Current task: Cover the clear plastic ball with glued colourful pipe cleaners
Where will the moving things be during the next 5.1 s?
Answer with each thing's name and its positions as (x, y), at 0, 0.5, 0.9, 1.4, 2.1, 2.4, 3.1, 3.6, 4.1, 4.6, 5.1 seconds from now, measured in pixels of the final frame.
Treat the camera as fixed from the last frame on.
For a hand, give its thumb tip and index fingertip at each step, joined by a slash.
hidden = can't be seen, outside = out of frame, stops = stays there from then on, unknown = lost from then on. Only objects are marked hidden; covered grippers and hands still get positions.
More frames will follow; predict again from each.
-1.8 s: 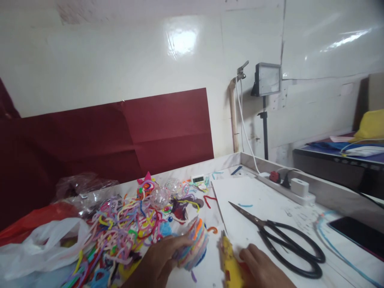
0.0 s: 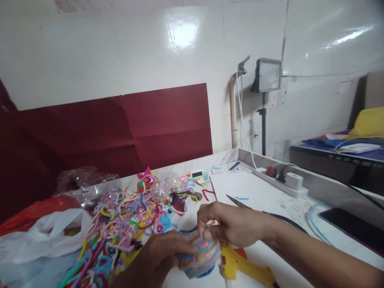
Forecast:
ball wrapped in colourful pipe cleaners: (200, 255) (203, 260) (203, 259) (204, 259) (203, 261) (199, 262) (196, 267) (199, 264) (196, 263) (194, 268) (196, 275)
left hand: (184, 259)/(198, 255) (185, 263)/(200, 263) (187, 260)/(201, 260) (187, 259)/(202, 261) (190, 262)/(204, 260) (187, 260)/(196, 243) (177, 272)/(197, 243) (187, 268)/(193, 239) (187, 263)/(192, 237) (189, 264)/(191, 236) (189, 260)/(195, 255)
right hand: (207, 238)/(202, 243) (207, 244)/(204, 249) (209, 244)/(203, 246) (210, 245)/(202, 245) (205, 248)/(200, 248) (205, 251)/(204, 252) (198, 254)/(199, 251) (200, 251)/(200, 248) (200, 250)/(198, 251) (196, 253)/(199, 255) (199, 258)/(197, 258)

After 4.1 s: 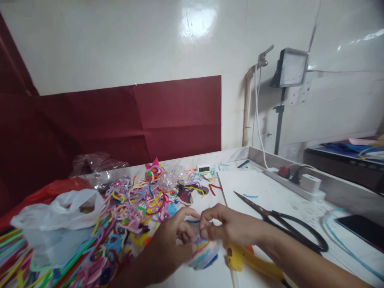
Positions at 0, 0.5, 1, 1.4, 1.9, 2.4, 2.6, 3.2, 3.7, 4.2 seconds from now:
ball wrapped in colourful pipe cleaners: (204, 249) (202, 253) (203, 259) (207, 262) (206, 263) (208, 264) (208, 263) (209, 265) (207, 255) (197, 228)
yellow hot glue gun: (252, 262) (252, 262) (252, 262) (252, 262) (252, 262) (252, 262) (252, 262) (252, 262) (252, 262) (237, 251)
left hand: (196, 248)/(201, 225) (198, 248)/(199, 223) (197, 245)/(203, 241) (202, 256)/(203, 246) (200, 258)/(203, 250) (196, 255)/(203, 252) (195, 257)/(204, 249) (192, 262)/(207, 254) (195, 254)/(207, 244) (191, 222)/(192, 212)
right hand: (208, 237)/(206, 238) (204, 240)/(206, 241) (206, 245)/(204, 245) (207, 245)/(203, 246) (208, 244)/(203, 247) (211, 245)/(204, 249) (210, 245)/(204, 249) (209, 248)/(207, 250) (208, 232)/(201, 232) (241, 248)/(224, 236)

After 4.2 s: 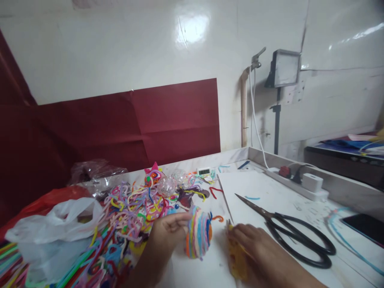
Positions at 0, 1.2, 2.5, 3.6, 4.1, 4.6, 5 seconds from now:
ball wrapped in colourful pipe cleaners: (198, 234) (193, 237) (189, 229) (189, 229) (188, 232) (190, 232) (193, 241)
yellow hot glue gun: (240, 258) hidden hidden hidden hidden (237, 261) (239, 280)
left hand: (191, 229)/(192, 218) (185, 219)/(189, 216) (184, 224)/(193, 216) (184, 226)/(193, 215) (182, 222)/(189, 214) (185, 223)/(191, 215) (189, 230)/(198, 221)

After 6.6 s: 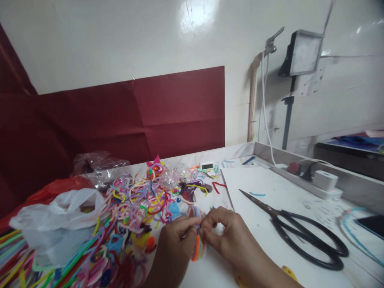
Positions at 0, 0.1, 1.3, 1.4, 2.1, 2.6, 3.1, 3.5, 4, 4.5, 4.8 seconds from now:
ball wrapped in colourful pipe cleaners: (196, 239) (196, 239) (203, 246) (205, 247) (211, 243) (210, 243) (210, 245) (211, 246) (211, 247) stops
left hand: (193, 230)/(206, 222) (193, 230)/(207, 222) (196, 236)/(194, 206) (196, 237)/(194, 206) (206, 242)/(205, 230) (200, 241)/(200, 224) (201, 243)/(200, 219) (201, 245)/(201, 219) (202, 239)/(199, 217) (206, 237)/(198, 212) (209, 238)/(199, 212)
right hand: (207, 229)/(207, 238) (207, 229)/(206, 238) (210, 240)/(200, 229) (210, 239)/(203, 230) (209, 233)/(211, 230) (207, 237)/(211, 232) (215, 242)/(208, 238) (215, 241)/(210, 241) stops

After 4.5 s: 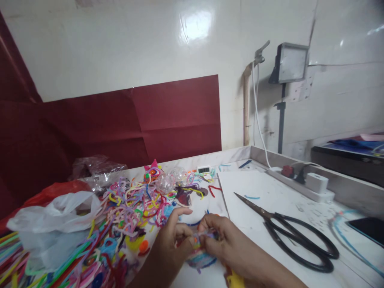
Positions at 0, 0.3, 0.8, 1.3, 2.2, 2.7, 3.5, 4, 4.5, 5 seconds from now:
ball wrapped in colourful pipe cleaners: (200, 249) (201, 250) (201, 250) (201, 249) (200, 250) (201, 250) (202, 255) (202, 258) (202, 255) (198, 255)
left hand: (196, 238)/(190, 214) (199, 238)/(191, 214) (197, 241)/(192, 216) (199, 241)/(191, 215) (197, 241)/(191, 216) (195, 239)/(190, 214) (198, 244)/(192, 214) (200, 247)/(194, 215) (199, 243)/(193, 214) (196, 239)/(192, 210)
right hand: (203, 240)/(202, 240) (203, 243)/(201, 241) (205, 245)/(202, 244) (205, 245)/(200, 242) (205, 247)/(200, 244) (204, 244)/(201, 242) (206, 249)/(201, 247) (207, 252)/(199, 247) (206, 248)/(200, 245) (200, 238)/(199, 242)

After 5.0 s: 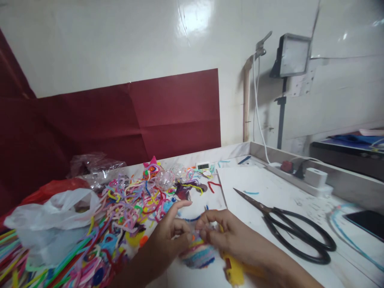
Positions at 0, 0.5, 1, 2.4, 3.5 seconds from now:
ball wrapped in colourful pipe cleaners: (197, 250) (194, 227) (190, 226) (182, 237) (196, 235)
left hand: (195, 234)/(191, 205) (176, 213)/(171, 188) (172, 213)/(165, 186) (163, 239)/(166, 232) (184, 221)/(189, 211)
right hand: (199, 233)/(198, 237) (211, 200)/(207, 213) (213, 218)/(205, 218) (208, 241)/(188, 214) (205, 219)/(198, 221)

